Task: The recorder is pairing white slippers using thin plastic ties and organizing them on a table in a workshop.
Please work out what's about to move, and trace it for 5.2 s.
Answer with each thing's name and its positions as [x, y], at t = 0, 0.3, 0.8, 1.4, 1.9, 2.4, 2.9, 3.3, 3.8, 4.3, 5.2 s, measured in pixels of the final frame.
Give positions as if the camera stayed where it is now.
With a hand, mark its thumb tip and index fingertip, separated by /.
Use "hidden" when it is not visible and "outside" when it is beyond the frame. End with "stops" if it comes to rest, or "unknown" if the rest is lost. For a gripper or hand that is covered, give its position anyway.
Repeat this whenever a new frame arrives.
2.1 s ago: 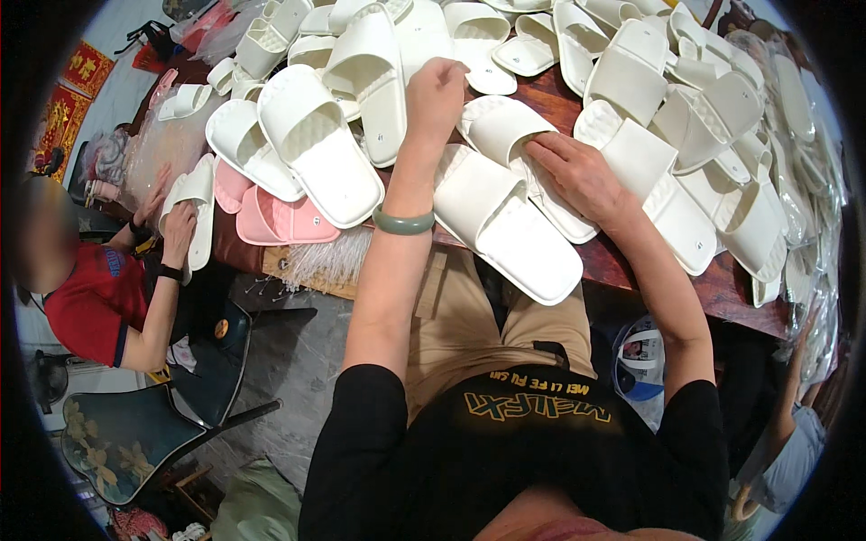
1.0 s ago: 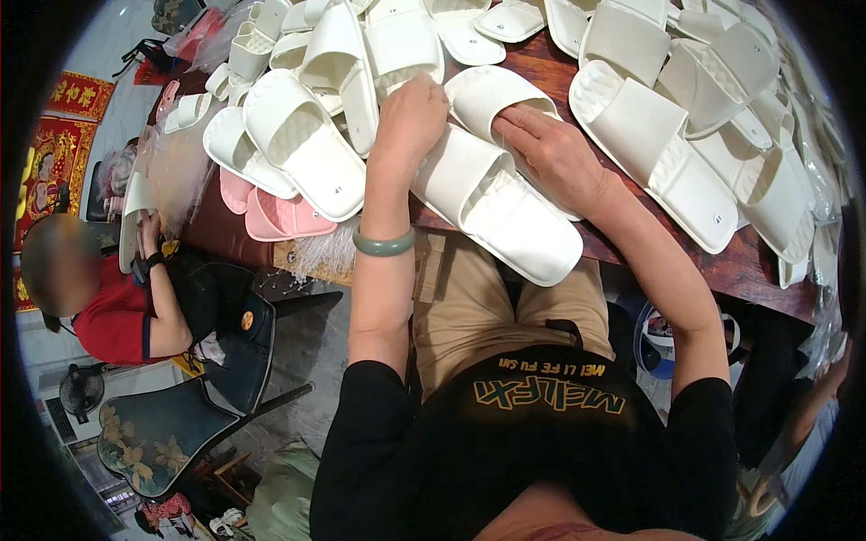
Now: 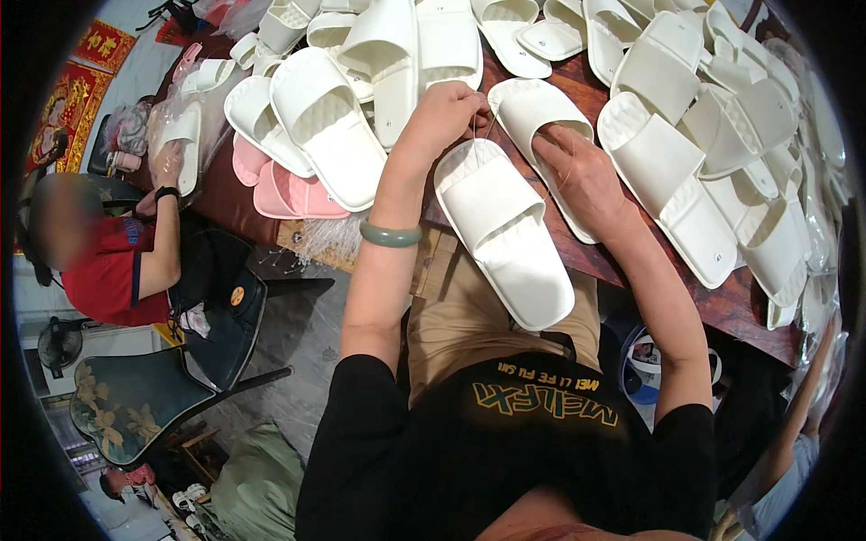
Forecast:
white slipper: [503, 233] [503, 233] [511, 206] [511, 195] stops
thin plastic tie: [475, 133] [474, 127] [502, 69] [518, 60] [527, 51] [526, 47] [527, 48] [523, 53] stops
left hand: [476, 98]/[478, 106] [474, 86]/[486, 91] [500, 40]/[510, 44] [517, 46]/[529, 50] [511, 47]/[520, 49] [507, 46]/[514, 44] [509, 45]/[514, 44] [511, 48]/[514, 47] stops
right hand: [556, 163]/[543, 142] [548, 166]/[539, 144] [580, 165]/[570, 150] [532, 59]/[524, 52] [546, 51]/[537, 46] [542, 54]/[537, 51] [542, 55]/[538, 53] [537, 59]/[535, 55] [541, 59]/[539, 57] [543, 60]/[538, 57] [534, 68]/[528, 68]

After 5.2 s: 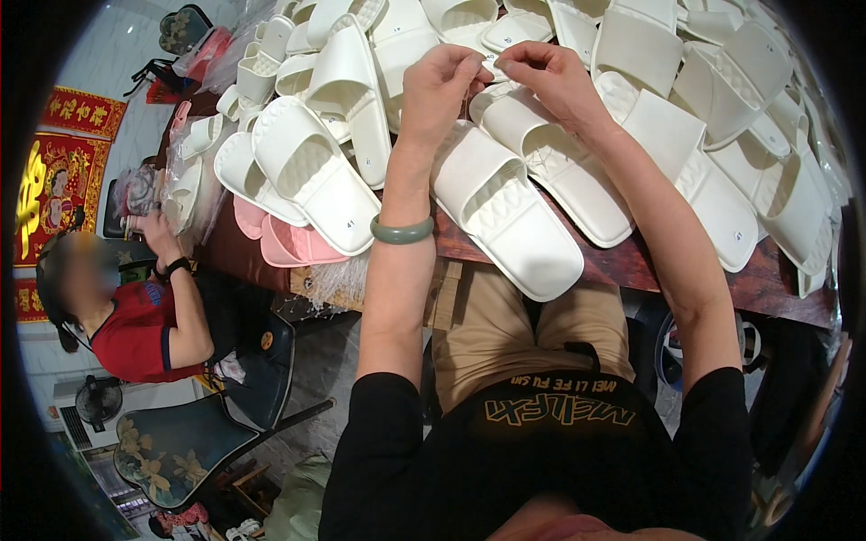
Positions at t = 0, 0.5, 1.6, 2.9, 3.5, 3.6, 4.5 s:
small round size sticker: hidden [577, 115] [550, 113] [531, 237] hidden hidden hidden
left hand: [477, 60]/[481, 57] [385, 42]/[391, 40] [578, 156]/[556, 140] [521, 240]/[504, 247] [495, 220]/[488, 227] [504, 234]/[502, 239] [487, 245]/[470, 257]
right hand: [501, 69]/[497, 70] [518, 42]/[506, 41] [506, 26]/[493, 27] [509, 39]/[502, 43] [493, 43]/[489, 47] [494, 41]/[490, 45] [486, 79]/[475, 85]

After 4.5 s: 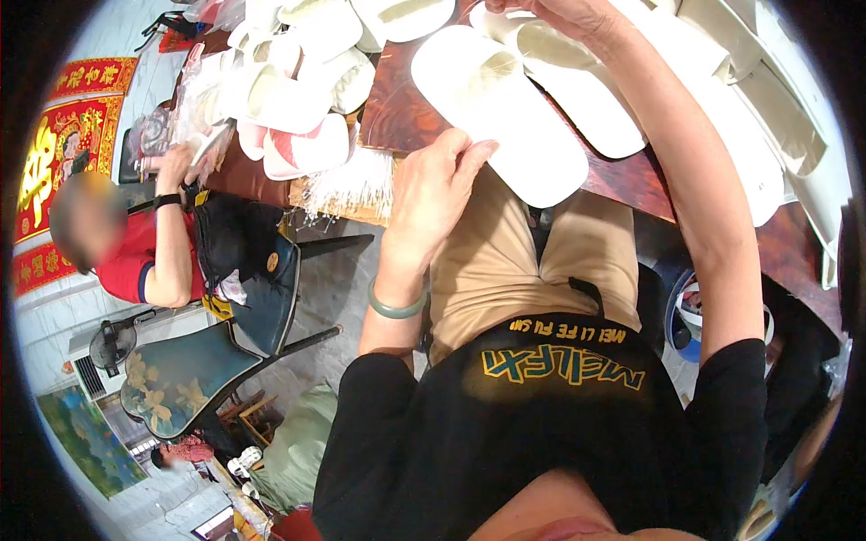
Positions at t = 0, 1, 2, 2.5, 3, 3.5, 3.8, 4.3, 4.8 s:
white slipper: [501, 115] [501, 115] [519, 113] [304, 90] [273, 109] stops
white slipper: [568, 81] [568, 81] [573, 62] [355, 10] [322, 21] stops
white slipper: [724, 128] [724, 128] [724, 128] [724, 128] [724, 128] [724, 128] [710, 113] [595, 120] [515, 142]
white slipper: outside outside outside outside outside outside outside outside [593, 16]
left hand: [482, 150]/[464, 163] [357, 231]/[363, 224] [521, 80]/[528, 60] [248, 17]/[248, 24] outside outside [729, 93]/outside [593, 75]/outside [502, 89]/[503, 15]
right hand: outside outside outside outside [454, 13]/[451, 26] [577, 42]/[549, 48] [699, 221]/[685, 219] [756, 212]/[774, 203] [642, 30]/[654, 4]

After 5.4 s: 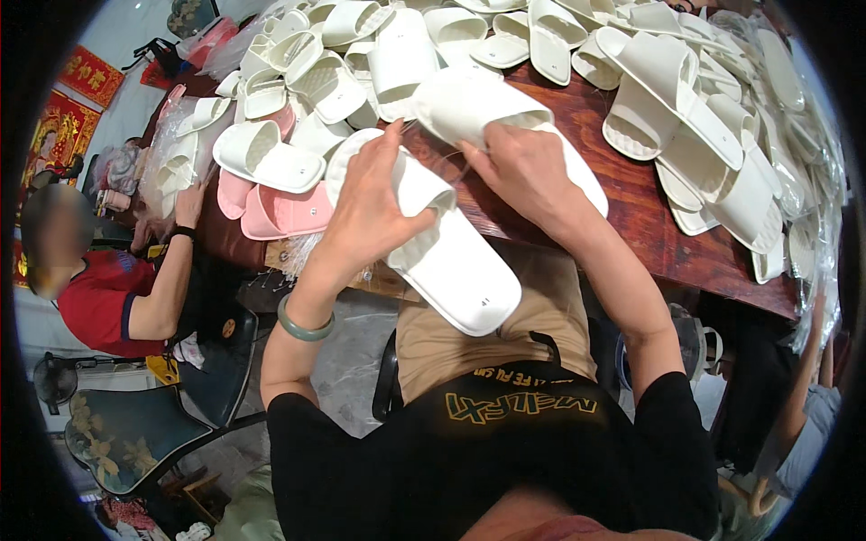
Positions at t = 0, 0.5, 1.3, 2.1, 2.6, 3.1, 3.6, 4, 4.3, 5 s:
white slipper: [425, 233] [493, 189] [493, 182] [489, 181] [487, 180] [511, 195] stops
white slipper: [511, 135] [561, 152] [563, 142] [563, 142] [563, 142] [563, 149] [570, 153] [565, 155] [561, 145] [559, 149]
thin plastic tie: [453, 169] hidden hidden hidden hidden [500, 105] [500, 101] [500, 98] [499, 95] [500, 71]
left hand: [428, 205]/[401, 117] [495, 147]/[484, 100] [425, 130]/[423, 115] [438, 105]/[436, 112] [457, 92]/[455, 96] [512, 84]/[511, 93] [511, 87]/[510, 96] [504, 78]/[507, 88] [509, 80]/[516, 87] [501, 61]/[511, 66]
right hand: [468, 148]/[502, 149] [615, 191]/[610, 198] [541, 184]/[537, 176] [508, 174]/[513, 174] [508, 174]/[511, 168] [618, 243]/[609, 207] [585, 253]/[576, 218] [573, 155]/[562, 141] [565, 149]/[551, 137] [516, 73]/[512, 56]

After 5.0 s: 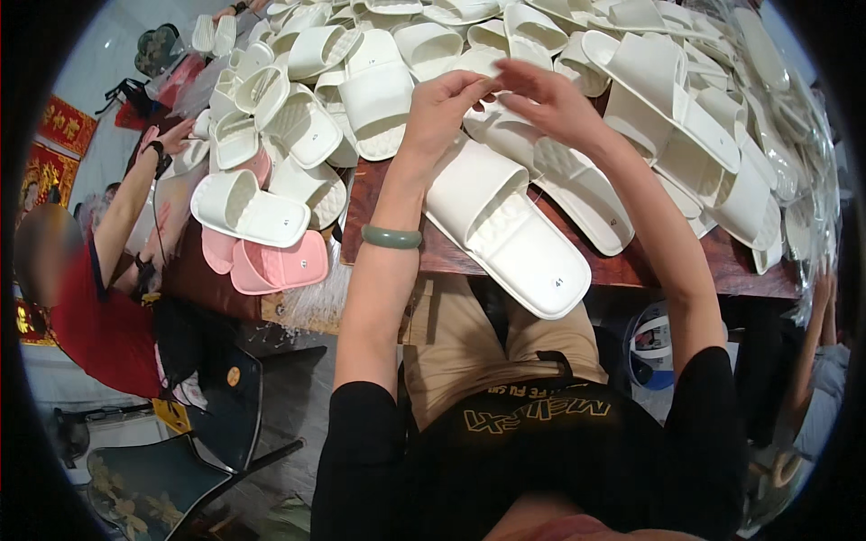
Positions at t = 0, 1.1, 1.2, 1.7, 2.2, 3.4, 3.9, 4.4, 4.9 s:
white slipper: [505, 226] [505, 226] [505, 226] [505, 226] [505, 226] [505, 226] [505, 226] [497, 221] [351, 223]
white slipper: [555, 173] [555, 173] [555, 173] [555, 173] [555, 173] [555, 173] [555, 173] [560, 168] [416, 141]
left hand: [488, 82]/[498, 85] [466, 89]/[475, 90] [467, 88]/[475, 89] [472, 91]/[479, 94] [480, 93]/[485, 96] [483, 100]/[486, 103] [397, 65]/[408, 65] [513, 186]/[519, 174] [306, 133]/[309, 122]
right hand: [505, 93]/[497, 73] [495, 95]/[491, 99] [496, 95]/[493, 97] [497, 95]/[495, 100] [501, 95]/[496, 98] [500, 99]/[498, 101] [520, 80]/[508, 89] [537, 74]/[519, 83] [521, 91]/[508, 98]

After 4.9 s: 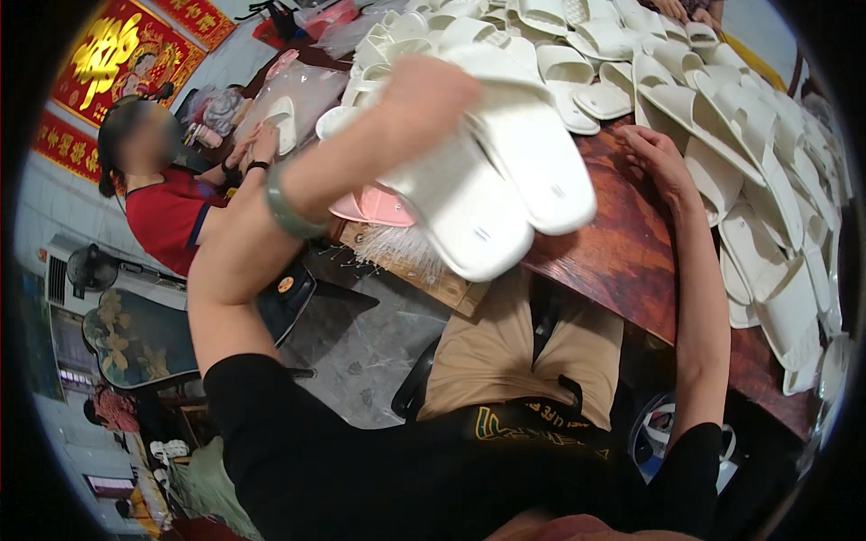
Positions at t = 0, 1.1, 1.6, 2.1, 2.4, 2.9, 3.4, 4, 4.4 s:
white slipper: [453, 189] [380, 97] stops
white slipper: [528, 142] [423, 58] stops
white slipper with notched strap: hidden [724, 137] [724, 137] [727, 139] [658, 203] [566, 243] stops
white slipper with notched strap: [755, 171] [755, 171] [753, 139] [789, 165] [744, 208] [640, 224] [623, 224] stops
left hand: [443, 103]/[447, 96] [535, 78]/[535, 73] [673, 190]/[660, 196] [752, 190]/[737, 185] [654, 255]/[649, 248] [533, 284]/[541, 303] [582, 418]/[611, 418] [561, 390]/[586, 381] [522, 137]/[527, 133]
right hand: [628, 134]/[617, 138] [604, 156]/[604, 143] [783, 134]/[797, 145] [773, 156]/[777, 159] [722, 224]/[732, 207] [633, 240]/[647, 220] [594, 406]/[602, 348] [670, 445]/[665, 430] [654, 299]/[653, 280]

